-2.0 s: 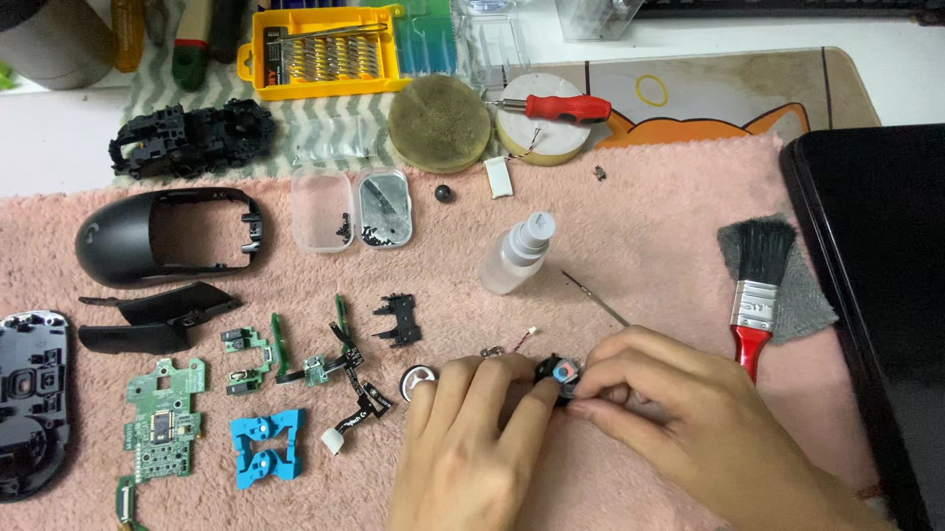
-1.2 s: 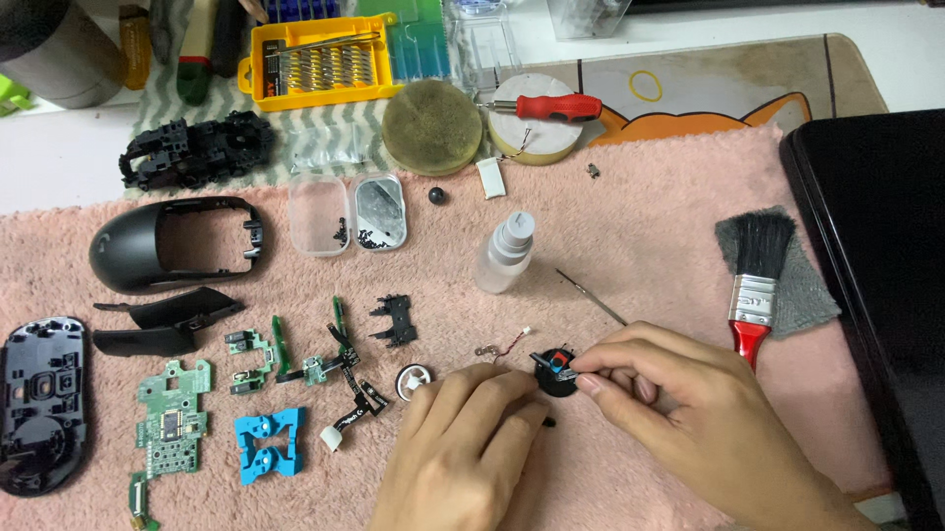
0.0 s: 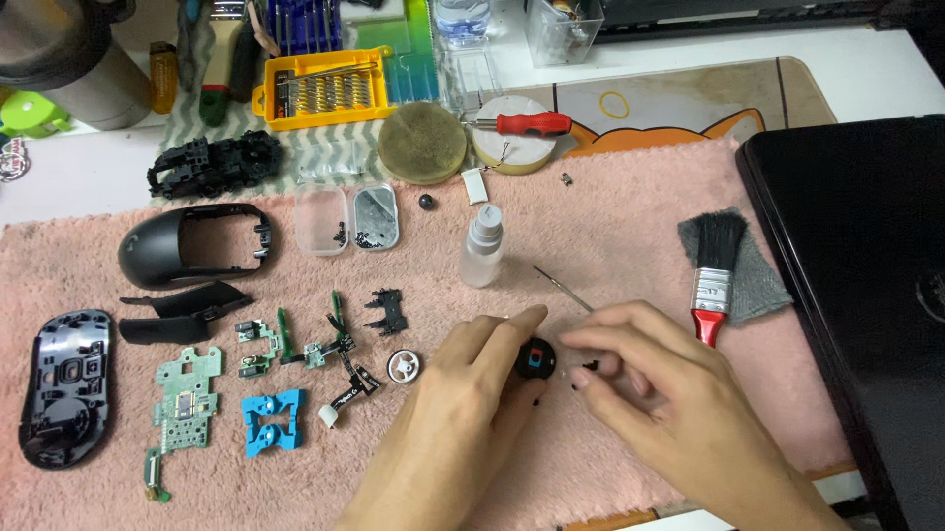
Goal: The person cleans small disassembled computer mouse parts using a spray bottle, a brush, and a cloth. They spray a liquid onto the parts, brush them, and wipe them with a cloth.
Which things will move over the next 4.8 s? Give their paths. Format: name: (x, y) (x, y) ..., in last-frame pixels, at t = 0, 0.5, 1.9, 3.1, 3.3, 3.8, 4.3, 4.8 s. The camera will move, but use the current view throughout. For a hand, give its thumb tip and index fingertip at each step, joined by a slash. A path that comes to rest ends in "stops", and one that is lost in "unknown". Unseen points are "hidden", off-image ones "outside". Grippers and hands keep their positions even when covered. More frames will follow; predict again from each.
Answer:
round black mouse cover: (534, 358) (542, 370) (576, 402) (482, 429) hidden hidden hidden hidden
small black side button: (536, 401) (536, 401) hidden hidden (567, 441) (553, 426) stops
small black side button: hidden hidden hidden (586, 372) (586, 372) (586, 372) (581, 404) (589, 410)
left hand: (534, 388)/(548, 313) (451, 398)/(463, 327) (514, 425)/(518, 409) (560, 521)/(566, 505) (540, 456)/(544, 435) (519, 412)/(518, 415) (529, 428)/(553, 388) (507, 453)/(513, 430)
right hand: (578, 378)/(560, 345) (540, 384)/(524, 349) (591, 402)/(576, 380) (576, 505)/(570, 496) (585, 460)/(574, 440) (601, 400)/(592, 372) (595, 412)/(590, 394) (578, 420)/(573, 397)

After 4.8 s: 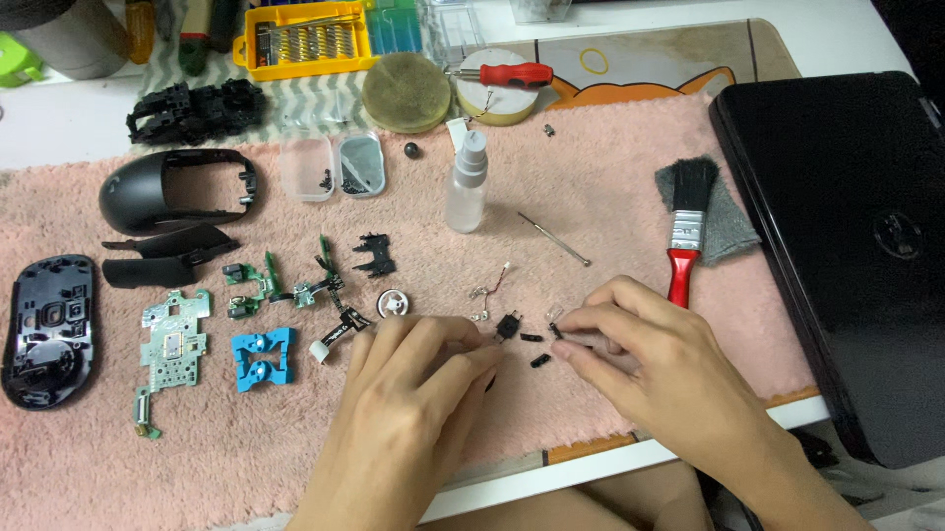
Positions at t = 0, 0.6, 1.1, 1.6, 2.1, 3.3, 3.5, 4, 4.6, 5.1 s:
round black mouse cover: hidden (474, 371) (491, 371) stops
clear spray bottle: (467, 184) (467, 184) (467, 184) (467, 184) (579, 246) (577, 321) (595, 338) (642, 379) (663, 380) (682, 322)
left hand: (496, 377)/(502, 356) (490, 395)/(478, 331) (505, 395)/(498, 333) (478, 381)/(471, 351) (417, 381)/(414, 383) (382, 367)/(384, 369) (382, 367)/(384, 369) (388, 366)/(387, 361) stops
right hand: (563, 354)/(558, 333) (584, 335)/(570, 309) (570, 353)/(555, 333) (486, 263)/(540, 101) (567, 254)/(555, 167) (546, 322)/(524, 293) (570, 339)/(542, 307) (618, 374)/(593, 339) (638, 370)/(604, 329) (686, 321)/(677, 250)

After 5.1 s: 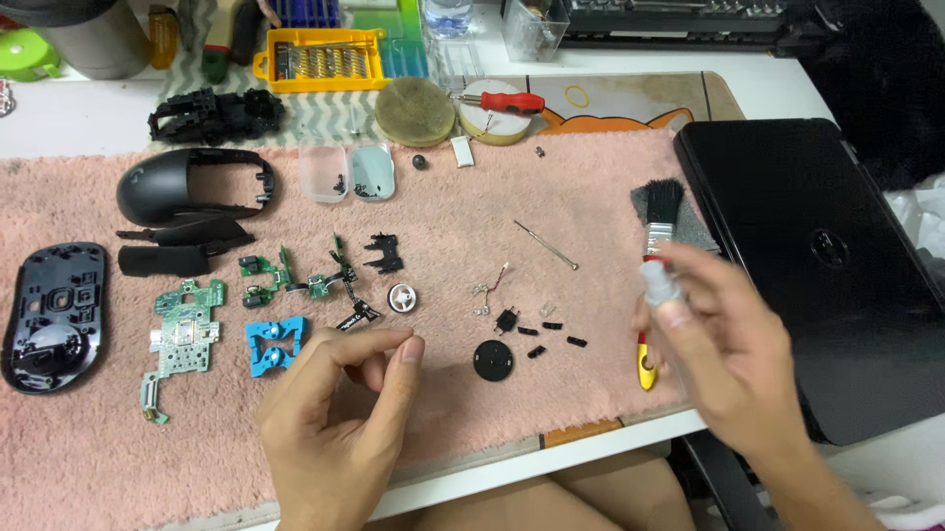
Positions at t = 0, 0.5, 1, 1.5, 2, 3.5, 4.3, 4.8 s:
clear spray bottle: (663, 313) (666, 307) (715, 326) (707, 315) (590, 127) stops
red-handled paintbrush: (657, 254) (657, 254) (657, 254) (657, 254) (657, 254) (597, 320) (585, 319) (600, 352)
left hand: (410, 344)/(408, 341) (415, 338)/(409, 335) (406, 336)/(401, 329) (415, 336)/(414, 336) (507, 398)/(474, 352) (479, 397)/(468, 341) (479, 395)/(471, 355) (479, 400)/(464, 361)
right hand: (665, 313)/(656, 254) (714, 262)/(660, 221) (734, 245)/(704, 250) (729, 239)/(695, 244) (597, 89)/(617, 86) (520, 360)/(530, 330) (517, 352)/(515, 349) (496, 387)/(483, 372)

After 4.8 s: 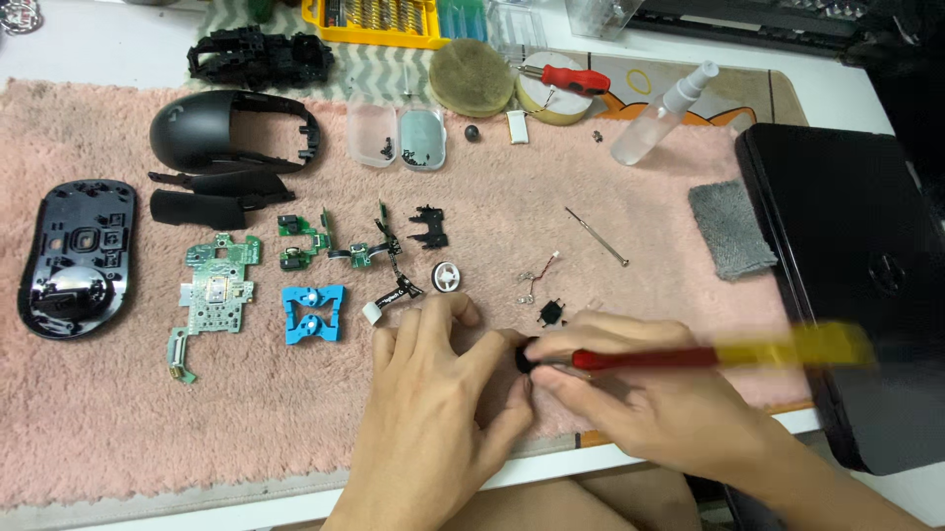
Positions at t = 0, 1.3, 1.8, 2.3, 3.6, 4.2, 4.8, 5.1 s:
round black mouse cover: (527, 354) (536, 352) (549, 352) (536, 346) (572, 351) (560, 372) (550, 342) (549, 347)
red-handled paintbrush: (664, 358) (677, 354) (667, 323) (666, 377) (784, 383) (766, 377) (760, 366) (752, 368)
left hand: (523, 394)/(510, 351) (526, 390)/(516, 349) (531, 388)/(515, 345) (533, 388)/(522, 341) (575, 378)/(565, 328) (556, 415)/(555, 350) (537, 378)/(548, 320) (540, 381)/(551, 323)
right hand: (545, 382)/(530, 365) (551, 378)/(538, 361) (573, 334)/(567, 337) (551, 353)/(541, 337) (696, 368)/(669, 332) (643, 372)/(636, 353) (601, 334)/(603, 314) (604, 334)/(602, 318)

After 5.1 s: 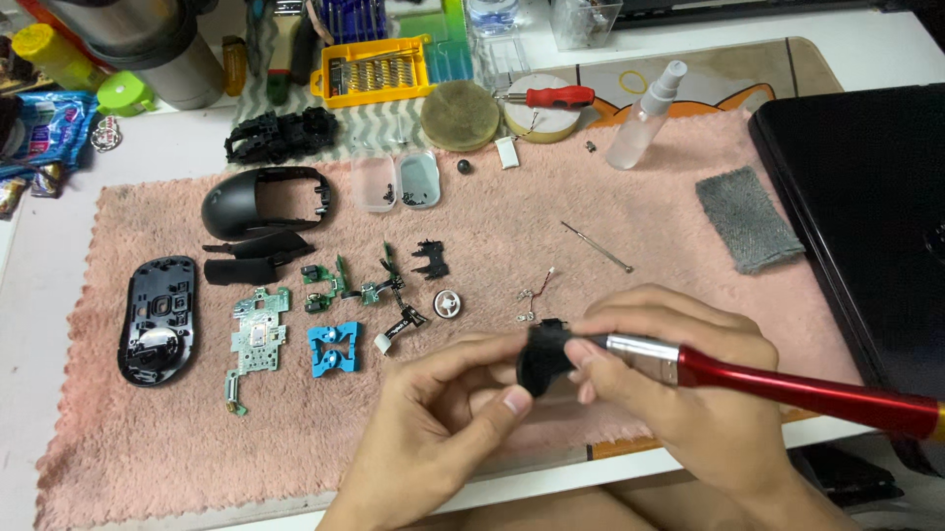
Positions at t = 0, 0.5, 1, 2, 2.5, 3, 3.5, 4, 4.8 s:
round black mouse cover: (532, 367) (533, 367) (534, 378) (531, 366) (530, 354) (514, 349) (522, 357) (515, 367) (520, 386)
red-handled paintbrush: (731, 376) (726, 378) (717, 387) (737, 362) (747, 367) (724, 351) (734, 381) (793, 332) (673, 416)
left hand: (524, 400)/(535, 344) (522, 397)/(535, 347) (524, 407)/(538, 355) (521, 395)/(531, 341) (525, 385)/(522, 331) (509, 380)/(510, 328) (514, 386)/(523, 330) (492, 380)/(534, 336) (525, 418)/(495, 306)
right hand: (578, 352)/(578, 337) (571, 355)/(575, 336) (565, 359)/(569, 343) (570, 377)/(564, 369) (565, 345)/(560, 343) (561, 357)/(560, 365) (557, 372)/(551, 367) (631, 310)/(632, 302) (545, 378)/(543, 367)

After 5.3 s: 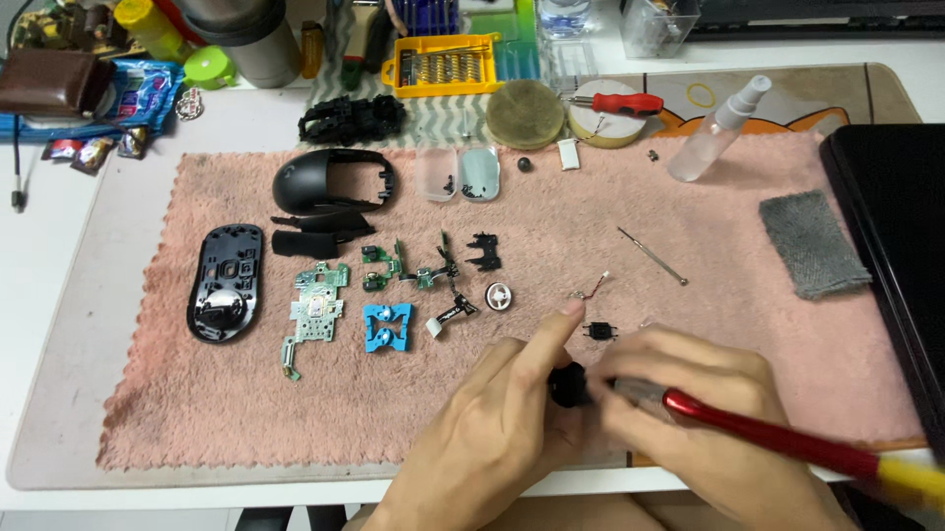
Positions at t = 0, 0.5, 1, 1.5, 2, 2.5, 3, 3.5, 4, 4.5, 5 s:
round black mouse cover: (567, 385) (561, 383) (594, 383) (585, 380) (588, 381) (573, 341) (562, 340) (557, 346) (575, 355) (594, 364) (584, 372)
red-handled paintbrush: (723, 420) (725, 413) (821, 372) (839, 388) (871, 372) (805, 357) (753, 347) stops
small gray cloth: (812, 245) (812, 245) (812, 245) (812, 245) (812, 245) (812, 245) (806, 230) (800, 233) (694, 350) (656, 390) (645, 418)
left hand: (562, 397)/(565, 316) (587, 405)/(544, 306) (597, 422)/(520, 276) (592, 417)/(521, 279) (605, 423)/(528, 288) (572, 375)/(534, 292) (560, 376)/(505, 276) (553, 381)/(522, 292) (582, 384)/(553, 316) (579, 390)/(592, 343) (584, 407)/(583, 355)
right hand: (598, 391)/(598, 389) (590, 401)/(585, 386) (679, 321)/(686, 314) (691, 326)/(701, 313) (714, 310)/(727, 300) (764, 320)/(753, 275) (838, 235)/(832, 200) (780, 233)/(815, 166) (708, 316)/(678, 317) (616, 365)/(628, 353) (600, 384)/(591, 362)

